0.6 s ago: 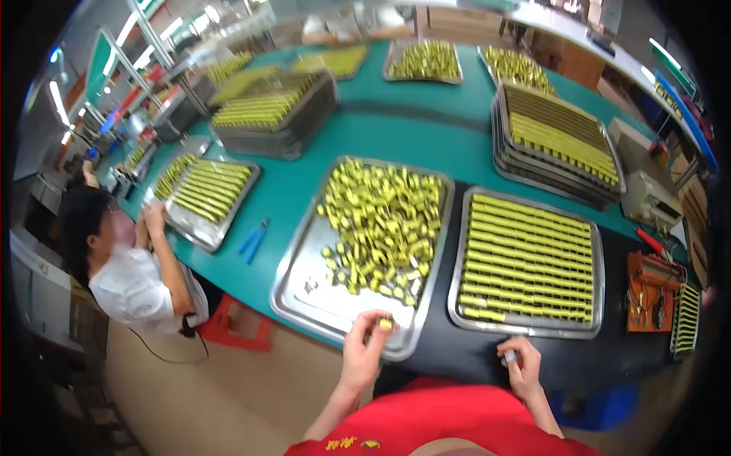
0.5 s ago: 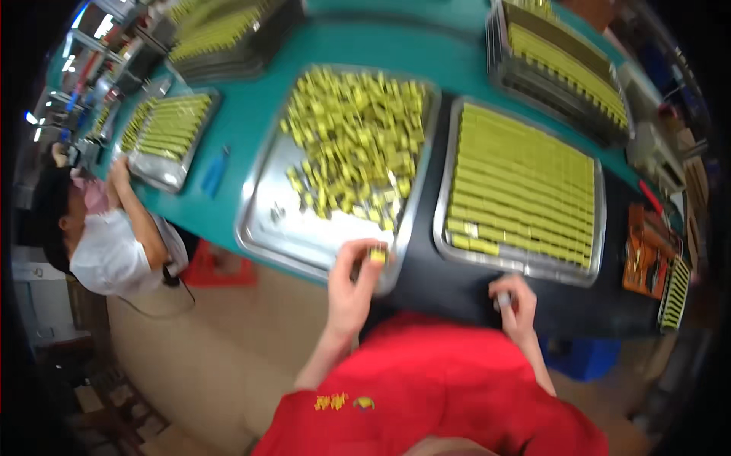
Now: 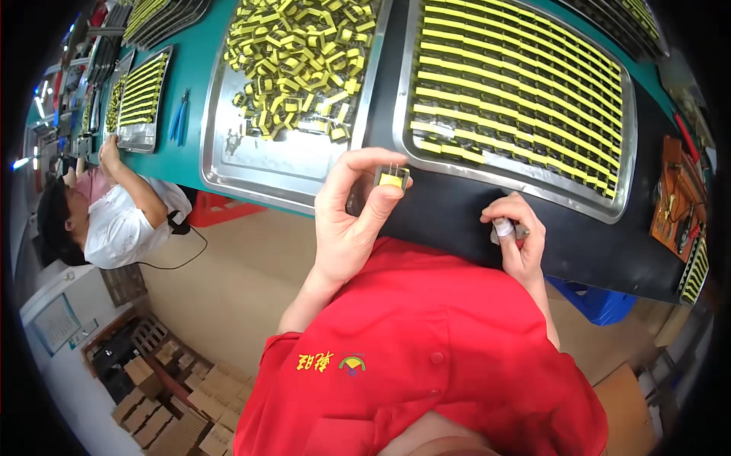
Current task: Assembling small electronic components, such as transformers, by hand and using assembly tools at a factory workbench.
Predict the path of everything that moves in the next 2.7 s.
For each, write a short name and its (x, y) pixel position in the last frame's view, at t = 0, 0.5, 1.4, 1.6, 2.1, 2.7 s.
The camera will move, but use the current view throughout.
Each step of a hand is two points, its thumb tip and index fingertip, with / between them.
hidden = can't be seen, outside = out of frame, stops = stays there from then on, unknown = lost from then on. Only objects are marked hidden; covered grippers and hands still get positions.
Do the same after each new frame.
small yellow and black transformer: (392, 179) (426, 208) (455, 247) (452, 239) (443, 228) (433, 229)
needle-nose pliers with red handles: (511, 233) (505, 225) (476, 242) (488, 235) (484, 220) (482, 238)
dark flat square plate: (358, 198) hidden hidden hidden (404, 235) (401, 227)
left hand: (399, 185)/(393, 156) (409, 205)/(434, 186) (443, 238)/(463, 226) (439, 230)/(458, 216) (433, 236)/(444, 199) (333, 169)/(418, 133)
right hand: (499, 226)/(492, 212) (506, 222)/(496, 202) (495, 226)/(478, 208) (497, 222)/(482, 208) (456, 235)/(438, 206) (438, 244)/(437, 215)

